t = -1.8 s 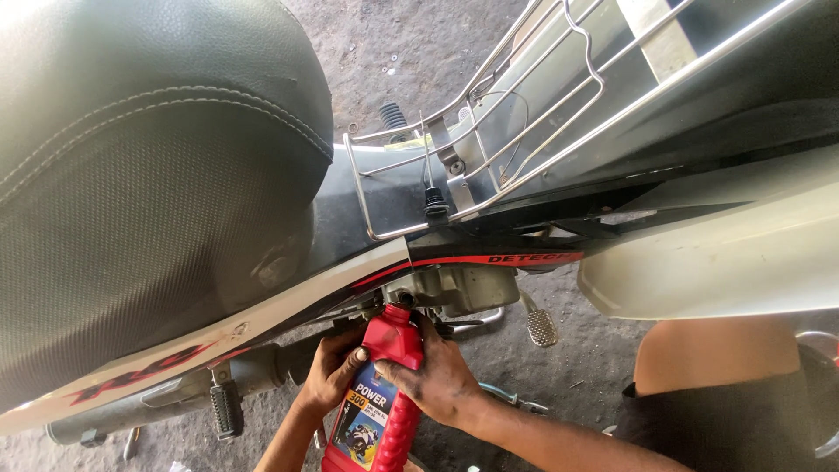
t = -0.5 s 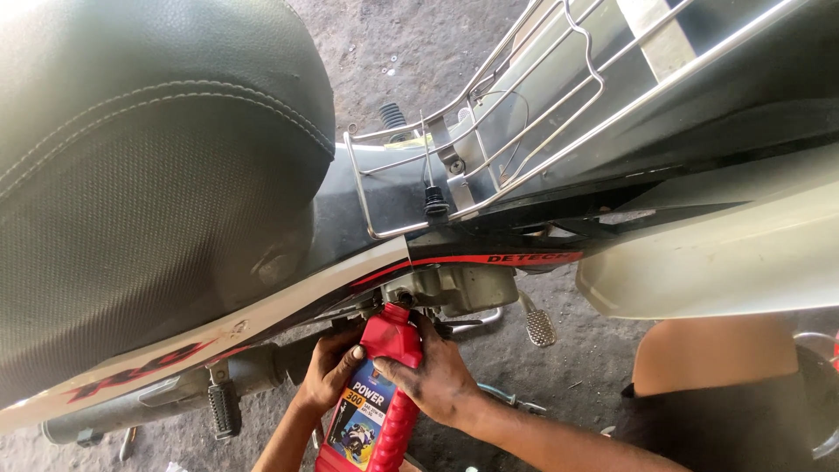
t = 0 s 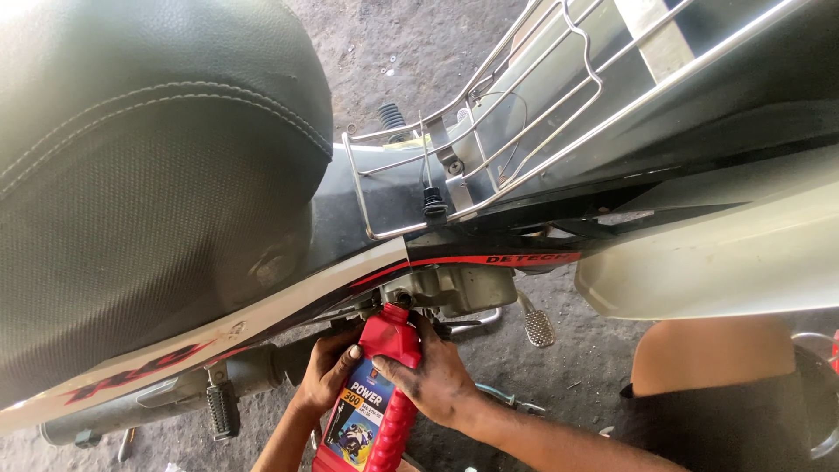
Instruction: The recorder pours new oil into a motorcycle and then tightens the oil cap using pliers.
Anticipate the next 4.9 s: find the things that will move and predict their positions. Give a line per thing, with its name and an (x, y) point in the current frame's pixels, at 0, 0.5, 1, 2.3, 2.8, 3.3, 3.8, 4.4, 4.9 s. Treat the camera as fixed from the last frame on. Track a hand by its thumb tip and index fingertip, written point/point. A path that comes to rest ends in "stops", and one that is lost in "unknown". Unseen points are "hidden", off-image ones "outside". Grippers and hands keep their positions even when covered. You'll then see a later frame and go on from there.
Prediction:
red oil bottle: (370, 399) (368, 395) (368, 394) (365, 392) (364, 389) stops
left hand: (360, 349)/(373, 336) (357, 346)/(370, 338) (355, 345)/(371, 342) (351, 343)/(369, 341) (350, 342)/(369, 344) (350, 341)/(369, 342) (348, 340)/(366, 344) (348, 339)/(371, 330) (339, 342)/(353, 334)
right hand: (378, 361)/(394, 319) (379, 357)/(393, 318) (381, 356)/(394, 318) (382, 351)/(394, 320) (384, 347)/(395, 321) (387, 342)/(397, 320) (390, 339)/(399, 319) (391, 336)/(402, 317) (394, 331)/(402, 313)

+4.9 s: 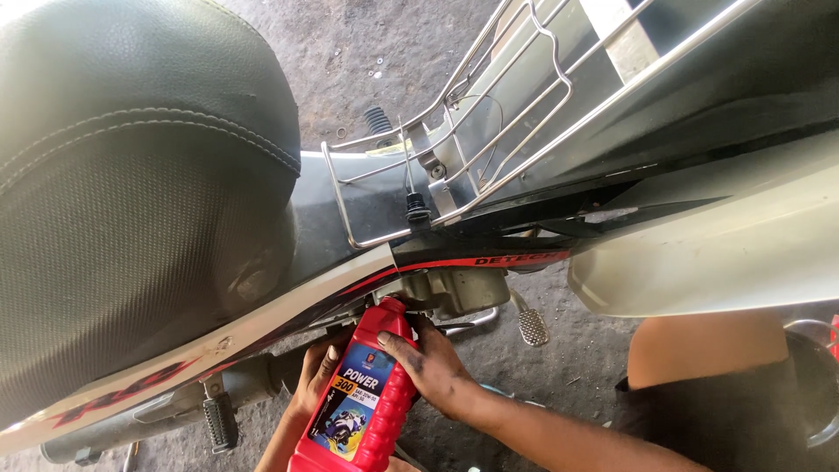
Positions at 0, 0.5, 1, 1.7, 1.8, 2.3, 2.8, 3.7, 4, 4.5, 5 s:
red oil bottle: (355, 389) (356, 392) (356, 395) (356, 393) (356, 392) (359, 391) (376, 403) (393, 415) (388, 409) (413, 410) (419, 405)
red bottle cap: hidden hidden hidden hidden hidden hidden (336, 349) (365, 375) (376, 385) (395, 423) (395, 423)
left hand: (334, 348)/(348, 339) (332, 336)/(361, 337) (332, 333)/(362, 352) (333, 334)/(361, 351) (333, 334)/(360, 350) (329, 329)/(358, 342) (316, 341)/(343, 331) (382, 388)/(391, 365) (375, 397)/(392, 356) (350, 362)/(358, 333) (350, 357)/(360, 330)
right hand: (385, 336)/(394, 316) (384, 329)/(388, 310) (392, 321)/(385, 323) (394, 319)/(391, 321) (393, 319)/(390, 321) (393, 323)/(389, 322) (377, 368)/(396, 328) (386, 436)/(408, 364) (389, 441)/(399, 372) (424, 442)/(410, 377) (387, 229)/(424, 213)

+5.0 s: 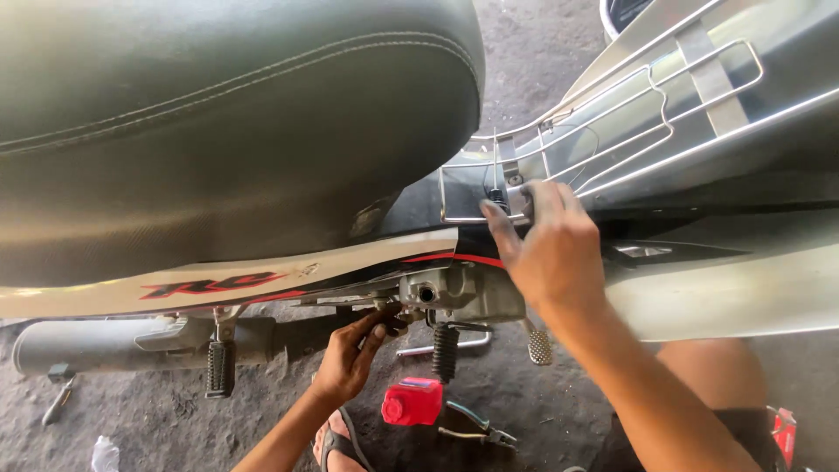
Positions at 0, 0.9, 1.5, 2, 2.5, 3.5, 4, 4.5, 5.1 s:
black oil cap with dipstick: (497, 202) (502, 308) (430, 280) (430, 280) (430, 280) (427, 281) (427, 282) stops
right hand: (484, 206)/(518, 201) (499, 320)/(502, 293) (444, 308)/(422, 295) (439, 302)/(420, 292) (433, 300)/(422, 292) (433, 296)/(423, 279) (421, 295)/(433, 302) (427, 294)/(437, 294) (446, 302)/(414, 299)

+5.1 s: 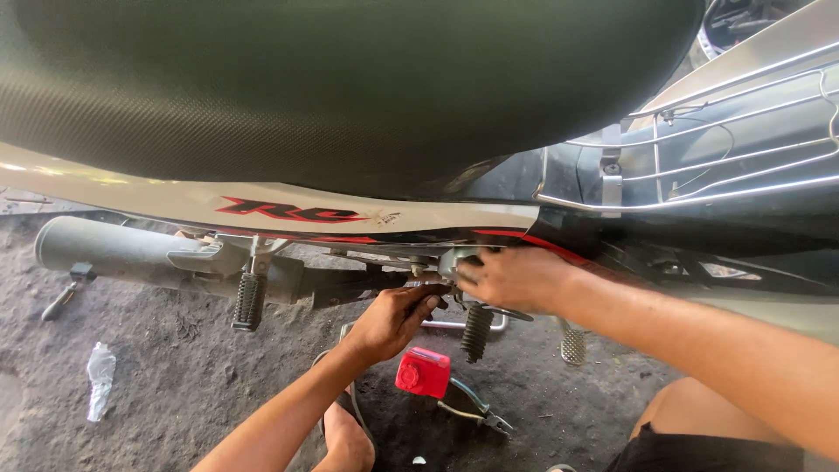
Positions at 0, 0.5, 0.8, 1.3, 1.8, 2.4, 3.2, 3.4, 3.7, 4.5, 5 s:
black oil cap with dipstick: (471, 264) (471, 260) (470, 262) (471, 265) (471, 266) (473, 263) (470, 264) (474, 263) (479, 258) (527, 300) (500, 315)
left hand: (433, 300)/(447, 285) (433, 301)/(445, 287) (433, 299)/(446, 285) (435, 301)/(444, 284) (433, 301)/(442, 285) (434, 301)/(441, 287) (433, 301)/(441, 287) (433, 301)/(439, 287) (433, 301)/(439, 286) (439, 320)/(439, 305) (482, 319)/(486, 307)
right hand: (491, 281)/(457, 272) (492, 280)/(474, 265) (492, 288)/(469, 265) (480, 283)/(473, 258) (473, 280)/(469, 245) (507, 280)/(477, 270) (470, 279)/(464, 249) (483, 281)/(476, 257) (487, 265)/(488, 252) (550, 302)/(542, 298) (517, 327)/(506, 314)

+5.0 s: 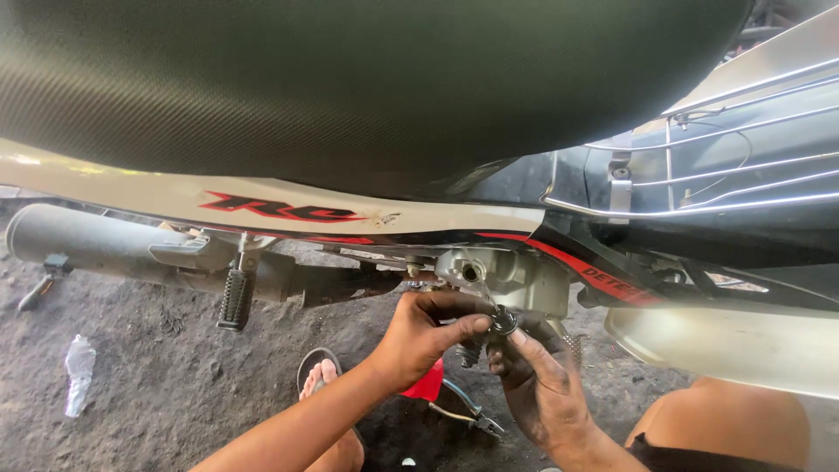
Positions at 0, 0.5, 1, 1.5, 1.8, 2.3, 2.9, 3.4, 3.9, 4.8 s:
black oil cap with dipstick: (502, 321) (497, 322) (494, 325) (492, 339) (494, 341) (496, 336) (497, 334) (497, 327) (496, 332) (529, 281)
left hand: (484, 325)/(487, 313) (482, 330)/(492, 313) (476, 338)/(490, 315) (478, 349)/(495, 324) (477, 353)/(500, 326) (482, 346)/(496, 332) (481, 334)/(494, 331) (479, 339)/(489, 330) (485, 349)/(487, 324) (467, 338)/(467, 328)
right hand: (520, 334)/(507, 320) (513, 334)/(507, 326) (504, 340)/(508, 329) (504, 350)/(510, 337) (513, 351)/(515, 334) (515, 346)/(512, 335) (513, 341)/(508, 333) (507, 345)/(519, 332) (505, 353)/(521, 342) (542, 296)/(541, 273)

